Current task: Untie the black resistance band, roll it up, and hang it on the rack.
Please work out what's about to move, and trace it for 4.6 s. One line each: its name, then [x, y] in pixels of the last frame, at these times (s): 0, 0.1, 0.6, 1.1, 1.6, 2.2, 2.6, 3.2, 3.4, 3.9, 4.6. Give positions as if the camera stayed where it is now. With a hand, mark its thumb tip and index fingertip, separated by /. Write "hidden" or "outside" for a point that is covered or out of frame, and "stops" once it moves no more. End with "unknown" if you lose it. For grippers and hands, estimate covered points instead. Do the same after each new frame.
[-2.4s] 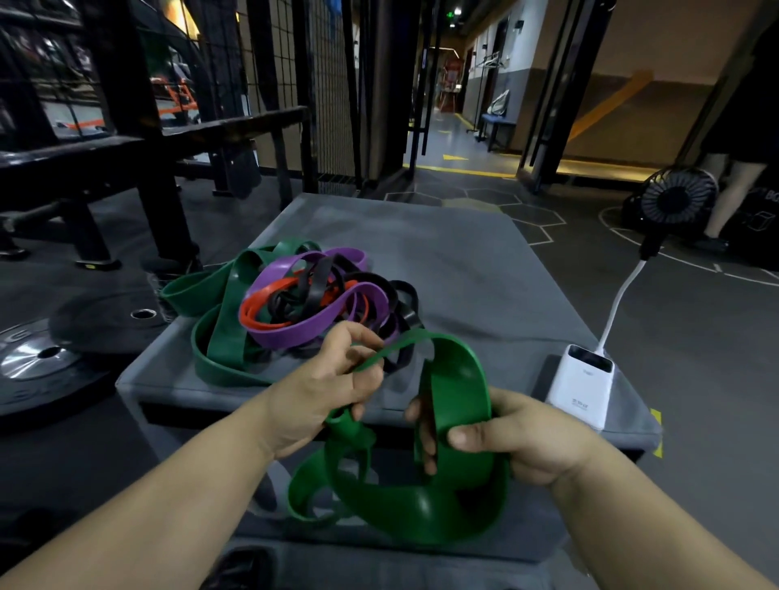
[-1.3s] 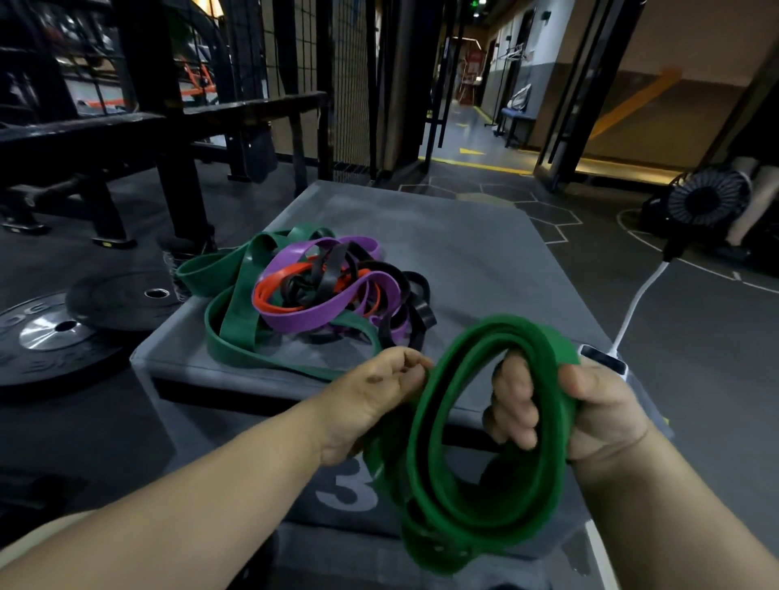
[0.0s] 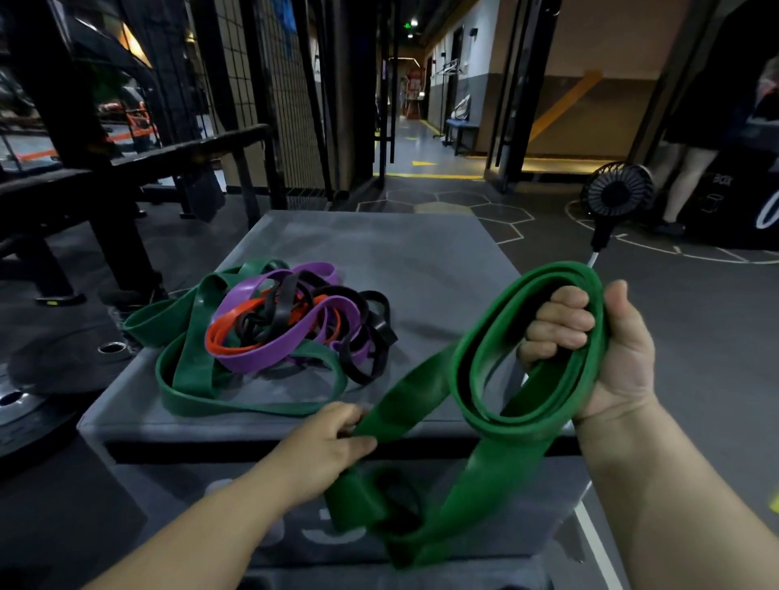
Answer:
wide bright green resistance band: [499, 408] [496, 402] [498, 400] [485, 397] [454, 414] [416, 418] [418, 464] [453, 416] [463, 416] [472, 406] [457, 399]
left hand: [381, 428]/[382, 420] [374, 421]/[380, 417] [394, 463]/[380, 427] [381, 427]/[371, 425] [381, 395]/[387, 399] [380, 450]/[398, 411] [382, 433]/[406, 422] [402, 475]/[403, 405] [389, 427]/[391, 397] [396, 444]/[407, 383] [367, 442]/[390, 420]
right hand: [560, 273]/[519, 287] [562, 275]/[523, 288] [581, 287]/[555, 290] [553, 281]/[540, 289] [466, 317]/[477, 311] [381, 438]/[371, 362] [364, 411]/[381, 408] [413, 358]/[428, 381] [424, 346]/[439, 365] [457, 323]/[467, 342] [432, 332]/[441, 373]

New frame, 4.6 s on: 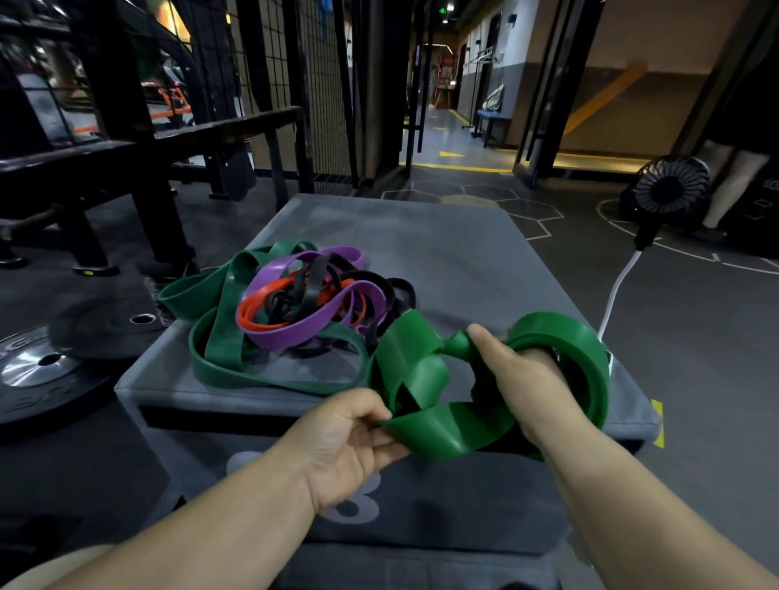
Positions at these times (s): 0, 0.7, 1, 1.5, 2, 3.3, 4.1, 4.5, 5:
wide bright green resistance band: [487, 389] [468, 403] [470, 396] [522, 382] [482, 416] [461, 388] [455, 439] [436, 442] [423, 450]
left hand: [394, 424]/[417, 405] [386, 403]/[380, 382] [395, 379]/[373, 364] [369, 408]/[392, 374] [405, 458]/[398, 375] [386, 393]/[375, 380] [428, 416]/[419, 411] [416, 446]/[423, 380] [428, 431]/[437, 390]
right hand: [464, 320]/[470, 363] [442, 338]/[458, 379] [434, 344]/[456, 380] [513, 292]/[517, 333] [456, 336]/[489, 342] [435, 388]/[450, 396] [439, 429]/[422, 411] [435, 433]/[414, 397] [423, 393]/[409, 372]

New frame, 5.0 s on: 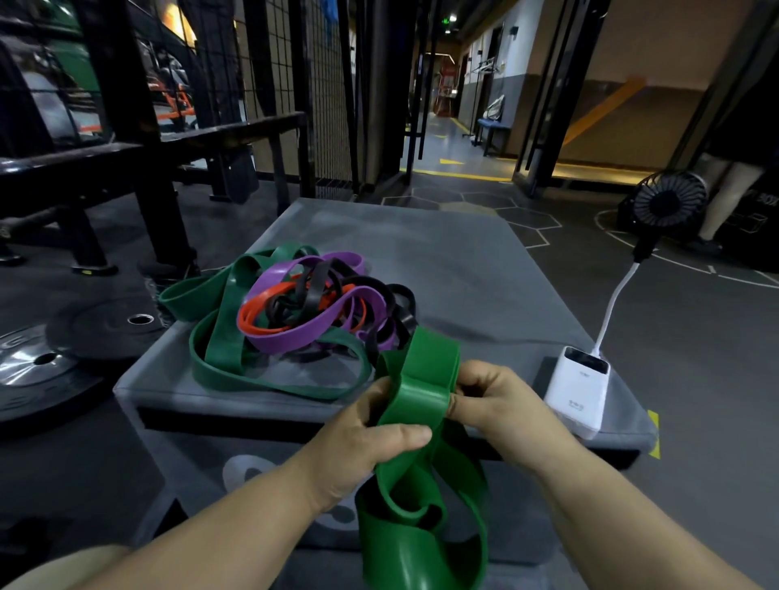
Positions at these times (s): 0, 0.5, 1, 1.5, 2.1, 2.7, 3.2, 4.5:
wide bright green resistance band: [424, 456] [418, 457] [393, 428] [422, 401] [441, 398] [418, 397] [416, 413] [404, 409]
left hand: [429, 438]/[438, 397] [420, 418]/[429, 385] [400, 377]/[400, 369] [367, 325]/[408, 353] [395, 351]/[423, 370] [383, 365]/[411, 355] [395, 354]/[410, 387] [392, 367]/[417, 366]
right hand: [425, 399]/[410, 379] [414, 387]/[434, 364] [394, 567]/[390, 395] [476, 438]/[443, 386] [506, 341]/[464, 347] [487, 397]/[469, 309] [455, 387]/[468, 357] [417, 402]/[443, 373]

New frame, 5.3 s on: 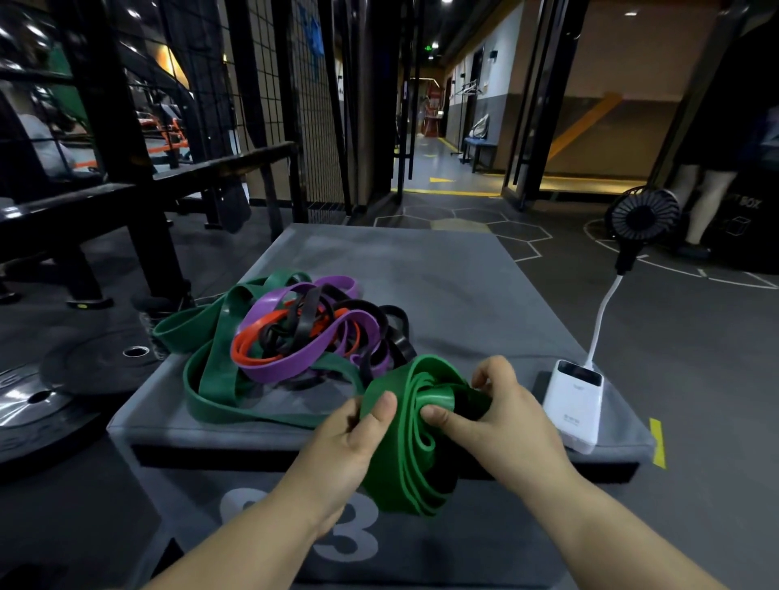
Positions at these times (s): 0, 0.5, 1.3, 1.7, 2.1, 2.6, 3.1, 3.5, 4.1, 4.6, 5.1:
wide bright green resistance band: [414, 432] [394, 418] [402, 419] [412, 423] [449, 444] [443, 488] [445, 472] [424, 473] [181, 451] outside outside
left hand: [392, 390]/[404, 391] [384, 377]/[390, 371] [385, 391]/[382, 371] [391, 398]/[390, 414] [405, 431]/[376, 392] [408, 484]/[418, 393] [417, 468]/[406, 396] [392, 454]/[391, 390] [105, 467]/[132, 331] outside outside
right hand: [421, 406]/[479, 390] [420, 398]/[443, 407] [425, 406]/[434, 426] [397, 430]/[414, 422] [457, 439]/[441, 411] [462, 452]/[406, 434] [461, 473]/[438, 430] [433, 487]/[416, 418] [164, 419]/[165, 372] outside outside

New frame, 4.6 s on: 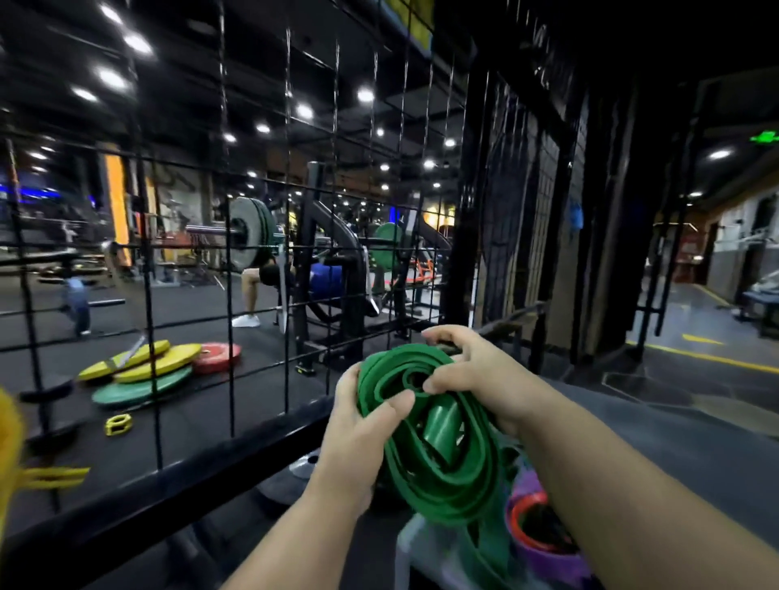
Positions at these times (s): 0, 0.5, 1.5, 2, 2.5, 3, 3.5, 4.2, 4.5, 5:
wide bright green resistance band: [428, 432] [407, 340] [403, 333] [401, 337] [399, 344] [398, 336] [379, 339] [386, 334] stops
black resistance band: [554, 529] [554, 529] [554, 529] [554, 529] [554, 529] [554, 529] [554, 529] [554, 529] [642, 522] [662, 516]
thin red resistance band: [526, 523] [526, 523] [526, 523] [526, 523] [526, 523] [526, 523] [526, 523] [526, 523] [526, 523] [572, 501]
dark green resistance band: [489, 541] [489, 541] [489, 541] [489, 541] [489, 541] [489, 541] [489, 541] [489, 541] [489, 541] [638, 433]
purple resistance band: [548, 553] [548, 553] [548, 553] [548, 553] [548, 553] [548, 553] [548, 553] [548, 553] [548, 553] [646, 486]
left hand: [414, 399]/[387, 362] [395, 305]/[355, 293] [384, 312]/[345, 291] [382, 313]/[354, 298] [358, 294]/[378, 297] [385, 301]/[341, 309] [383, 329]/[347, 345] [440, 407]/[420, 416] [518, 497]/[489, 491] [564, 484]/[548, 506]
right hand: [423, 392]/[415, 341] [390, 294]/[390, 278] [378, 290]/[388, 266] [376, 299]/[382, 283] [383, 308]/[375, 287] [383, 304]/[370, 281] [401, 297]/[394, 304] [580, 438]/[580, 461] [591, 514]/[615, 519] [622, 511]/[631, 513]

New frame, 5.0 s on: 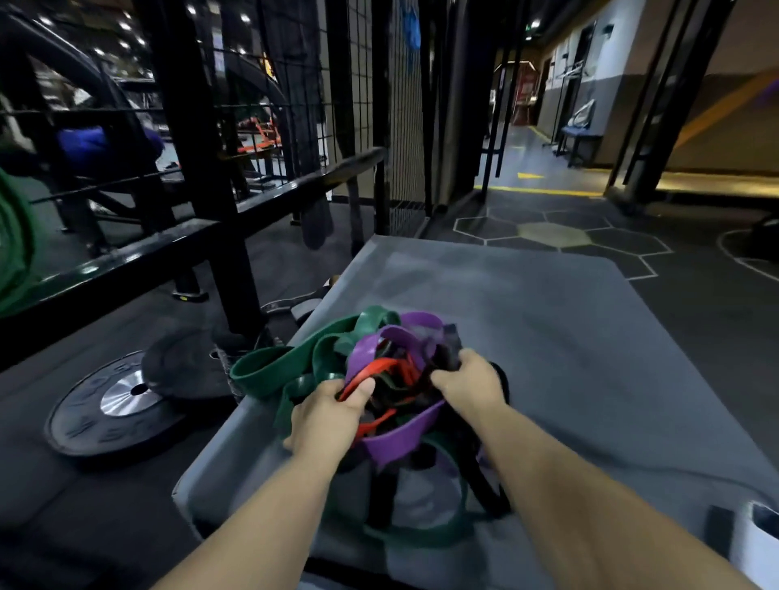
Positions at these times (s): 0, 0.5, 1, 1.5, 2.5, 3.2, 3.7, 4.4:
black resistance band: [450, 401] [586, 298] [568, 312] [574, 323] [570, 370] [578, 320] [593, 292] [716, 155]
thin red resistance band: [377, 387] [463, 249] [421, 326] [421, 346] [516, 196] [553, 186] [589, 195] [657, 96]
dark green resistance band: [310, 371] [474, 377] [453, 445] [457, 488] hidden [568, 228] [558, 283] [444, 242]
purple resistance band: [402, 408] [527, 280] [509, 457] [408, 403] stops
left hand: [369, 370]/[360, 394] [477, 213]/[458, 236] [431, 288]/[399, 295] [393, 297]/[393, 312] [506, 163]/[508, 189] [541, 103]/[538, 89] [487, 133]/[495, 116] outside
right hand: [435, 375]/[444, 372] [567, 183]/[582, 175] [627, 182]/[644, 199] [652, 171]/[666, 193] [506, 234]/[498, 223] [522, 148]/[526, 148] [673, 136]/[663, 125] outside

